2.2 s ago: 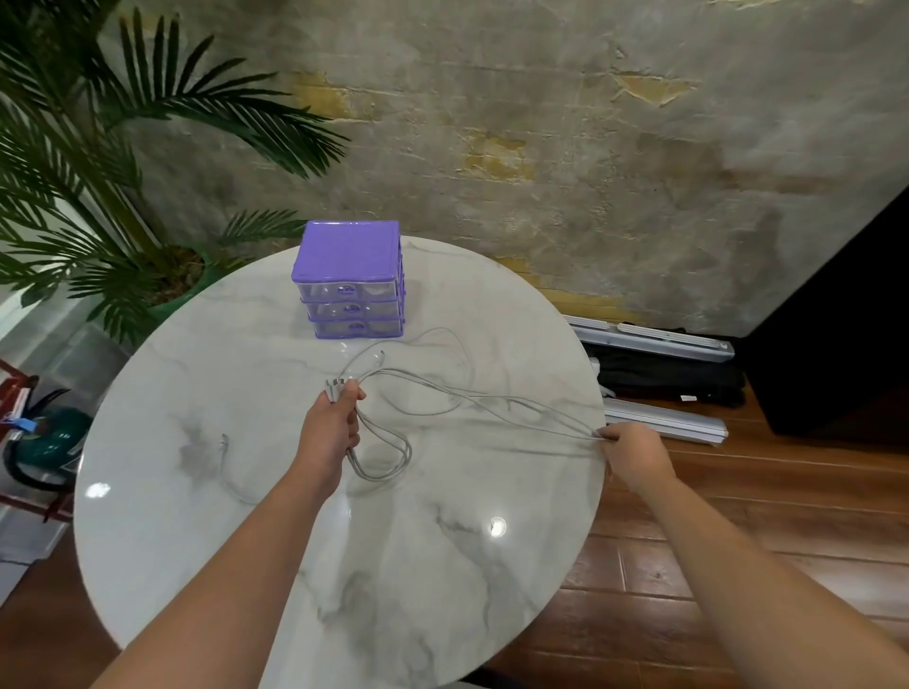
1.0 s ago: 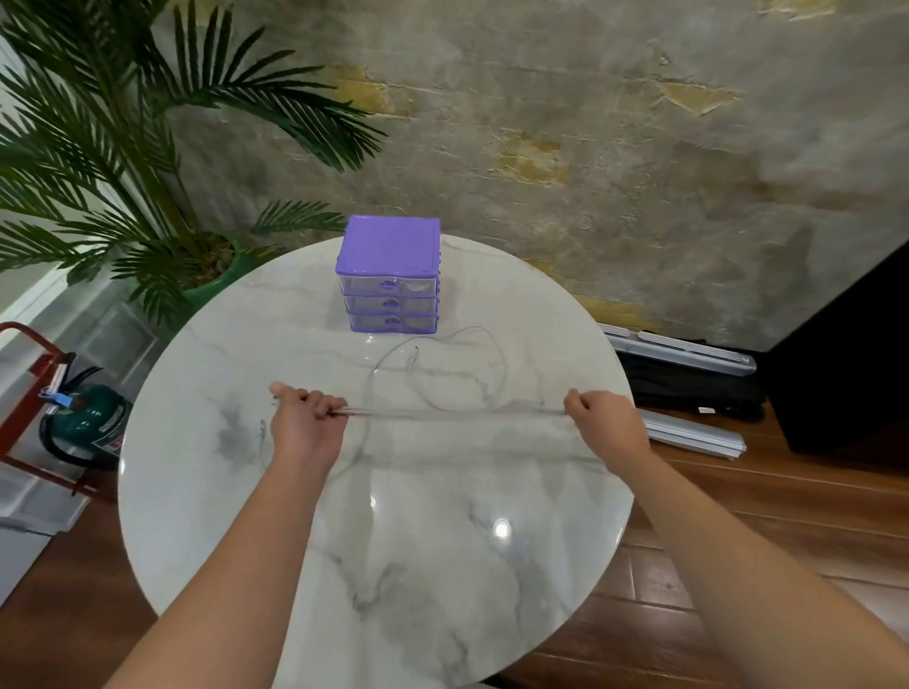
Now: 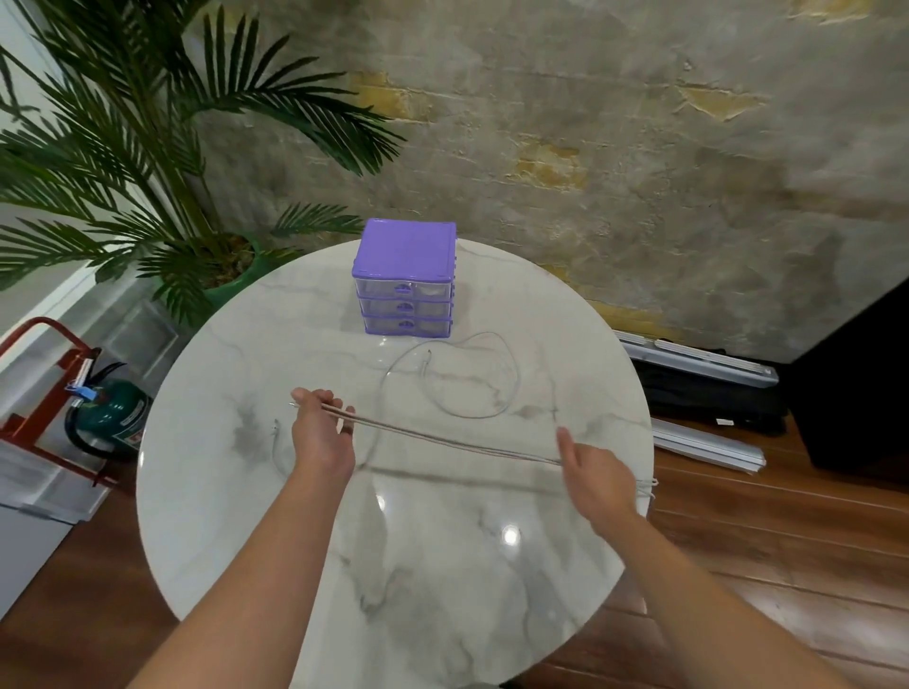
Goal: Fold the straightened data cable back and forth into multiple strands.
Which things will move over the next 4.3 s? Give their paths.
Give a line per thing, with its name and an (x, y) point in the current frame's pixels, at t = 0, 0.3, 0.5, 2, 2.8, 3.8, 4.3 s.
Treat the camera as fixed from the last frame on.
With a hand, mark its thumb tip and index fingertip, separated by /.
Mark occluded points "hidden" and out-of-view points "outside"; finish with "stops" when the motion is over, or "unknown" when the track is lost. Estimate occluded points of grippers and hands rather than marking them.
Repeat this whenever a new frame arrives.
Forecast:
bundle of white data cables: (462, 446) (478, 454) (482, 459) (459, 481) (491, 473) (471, 454) (464, 445)
single white data cable: (454, 342) (454, 342) (454, 342) (469, 362) (436, 358) (435, 368) (471, 407)
left hand: (298, 389)/(327, 396) (311, 407)/(325, 412) (306, 411)/(331, 417) (292, 386)/(327, 406) (323, 387)/(340, 415) (318, 392)/(328, 404) (311, 395)/(315, 404)
right hand: (561, 429)/(568, 479) (609, 441)/(625, 481) (611, 433)/(616, 477) (424, 393)/(419, 403) (357, 422)/(379, 445) (411, 430)/(448, 459) (508, 421)/(530, 462)

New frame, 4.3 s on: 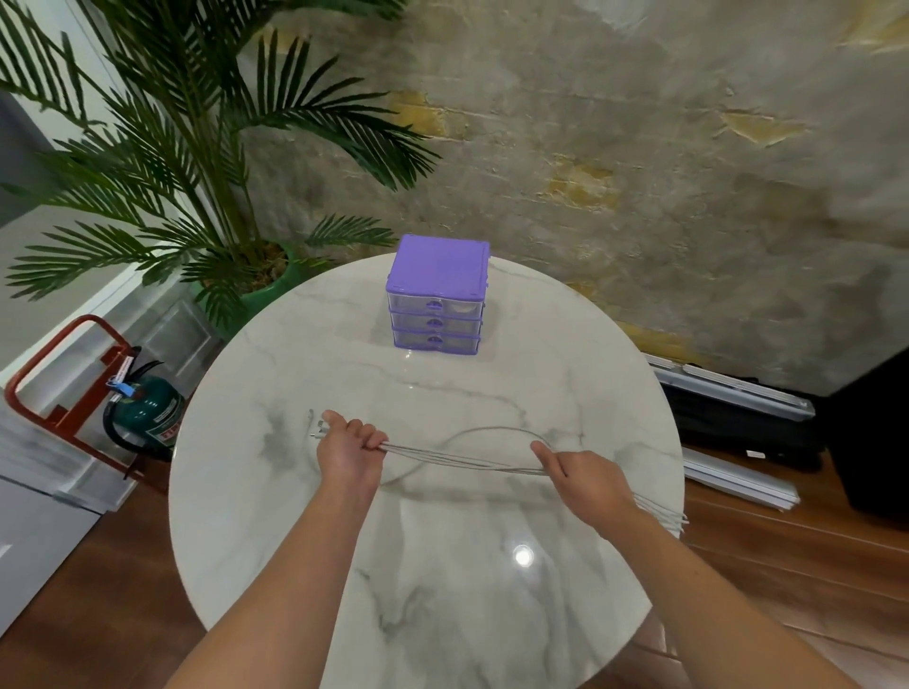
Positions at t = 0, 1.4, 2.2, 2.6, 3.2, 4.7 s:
bundle of white data cables: (490, 467) (511, 501) (487, 449) (474, 444) (475, 441) (493, 458)
single white data cable: (497, 428) (521, 366) hidden hidden hidden hidden
left hand: (341, 408)/(345, 417) (544, 437)/(542, 457) (474, 398)/(483, 420) (453, 390)/(462, 409) (437, 394)/(447, 407) (483, 404)/(488, 424)
right hand: (536, 445)/(557, 489) (553, 400)/(567, 454) (624, 462)/(631, 458) (641, 462)/(658, 479) (686, 438)/(680, 444) (614, 441)/(610, 407)

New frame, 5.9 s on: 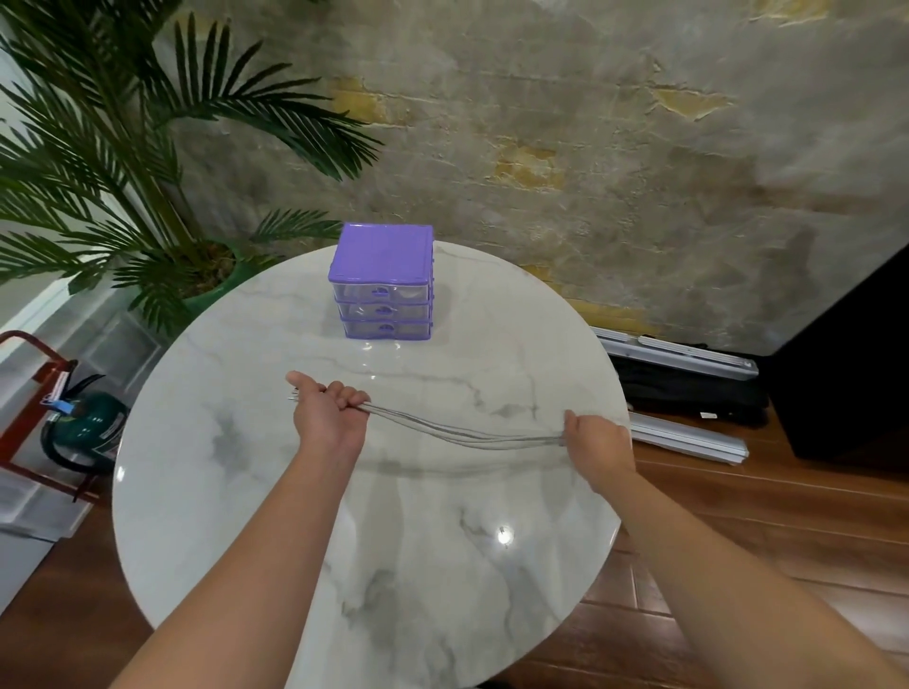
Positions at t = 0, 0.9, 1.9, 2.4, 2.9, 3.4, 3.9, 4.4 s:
bundle of white data cables: (462, 436) (529, 451) (460, 421) (448, 438) (488, 434) (535, 425) (396, 395) (397, 369)
left hand: (295, 367)/(322, 392) (323, 334)/(348, 362) (293, 373)/(314, 392) (279, 388)/(303, 406) (286, 366)/(305, 381) (356, 363)/(353, 348) (388, 368)/(400, 425) (394, 366)/(380, 402)
right hand: (579, 419)/(573, 433) (393, 406)/(397, 430) (584, 404)/(584, 436) (558, 412)/(556, 418) (382, 405)/(395, 428) (388, 408)/(407, 431) (392, 388)/(415, 410) (408, 352)/(422, 378)

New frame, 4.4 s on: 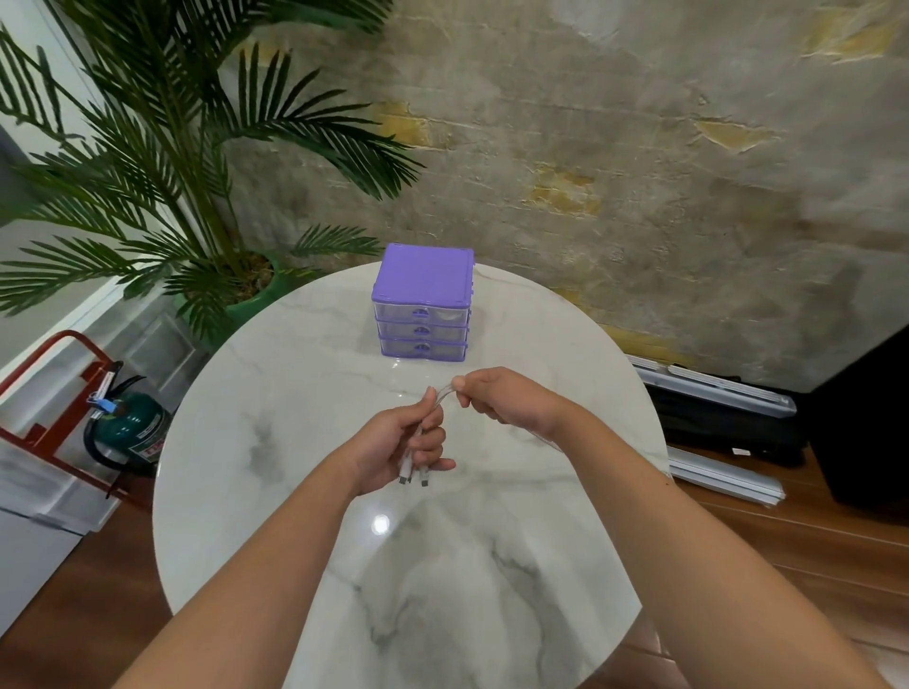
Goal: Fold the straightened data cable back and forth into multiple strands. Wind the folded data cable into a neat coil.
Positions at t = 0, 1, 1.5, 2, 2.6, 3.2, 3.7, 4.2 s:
bundle of white data cables: (442, 395) (486, 392) (529, 459) (433, 398) (462, 423) (466, 429) stops
left hand: (439, 392)/(425, 428) (406, 365)/(410, 389) (446, 373)/(450, 406) (397, 364)/(410, 391) (454, 391)/(452, 419) (449, 393)/(444, 419) (443, 393)/(440, 416) (438, 385)/(448, 414)
right hand: (453, 379)/(466, 406) (530, 423)/(537, 442) (449, 421)/(467, 447) (456, 399)/(460, 424) (451, 409)/(472, 407) (455, 399)/(477, 422) (461, 406)/(473, 424) (450, 388)/(467, 423)

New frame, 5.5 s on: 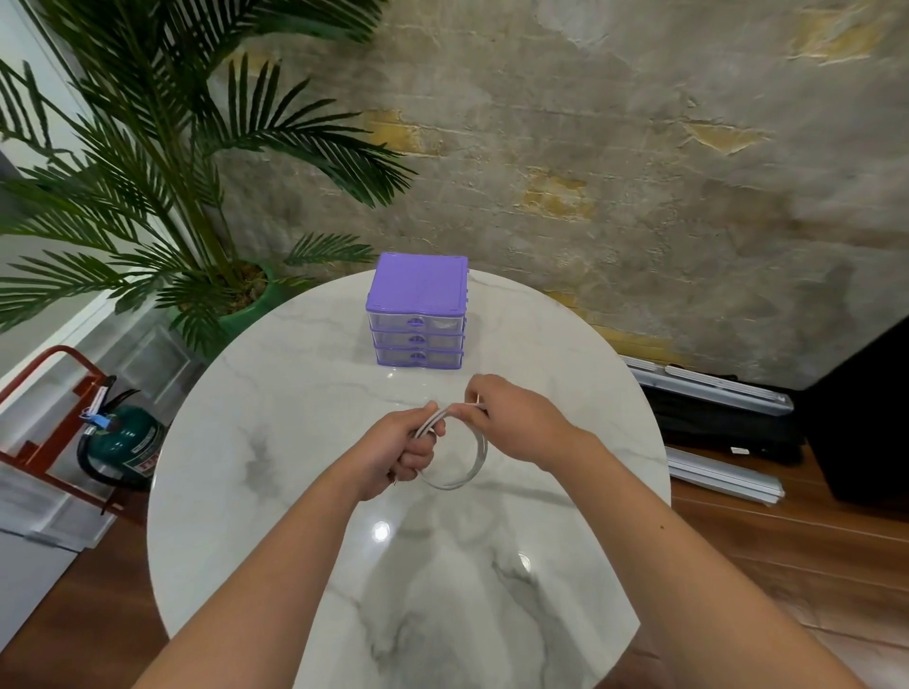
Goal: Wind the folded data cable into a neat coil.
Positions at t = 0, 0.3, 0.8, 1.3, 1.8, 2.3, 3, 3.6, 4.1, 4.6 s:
bundle of white data cables: (454, 445) (458, 447) (458, 444) (466, 434) (468, 440) (471, 435) (465, 439) (460, 418) (460, 422) (466, 422)
left hand: (436, 403)/(441, 434) (433, 394)/(436, 429) (434, 404)/(436, 426) (439, 399)/(445, 420) (434, 398)/(433, 432) (432, 411)/(448, 424) (439, 429)/(454, 431) (444, 396)/(450, 417) (445, 401)/(449, 413) (452, 404)/(453, 411)
right hand: (450, 404)/(471, 411) (447, 398)/(465, 434) (456, 398)/(451, 437) (466, 391)/(478, 424) (459, 402)/(490, 432) (489, 405)/(485, 409) (491, 417)/(464, 400) (460, 380)/(475, 421) (455, 385)/(472, 421) (466, 382)/(481, 416)

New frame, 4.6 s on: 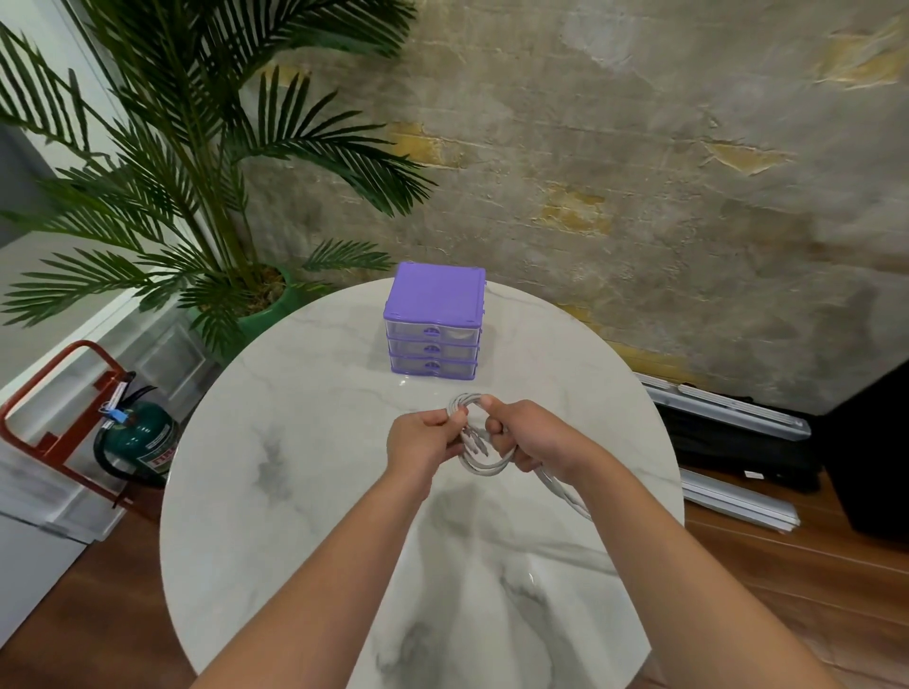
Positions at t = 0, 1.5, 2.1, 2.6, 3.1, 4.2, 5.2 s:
bundle of white data cables: (480, 435) (486, 433) (485, 425) (476, 435) (456, 443) (467, 460) (427, 400)
left hand: (466, 415)/(467, 423) (465, 397)/(475, 431) (458, 411)/(476, 423) (453, 402)/(461, 434) (430, 399)/(449, 428) (464, 418)/(465, 444) (390, 370)/(399, 396)
right hand: (482, 394)/(496, 429) (495, 385)/(513, 423) (502, 381)/(510, 421) (487, 390)/(479, 428) (475, 404)/(460, 422) (478, 398)/(467, 440) (498, 412)/(487, 425)

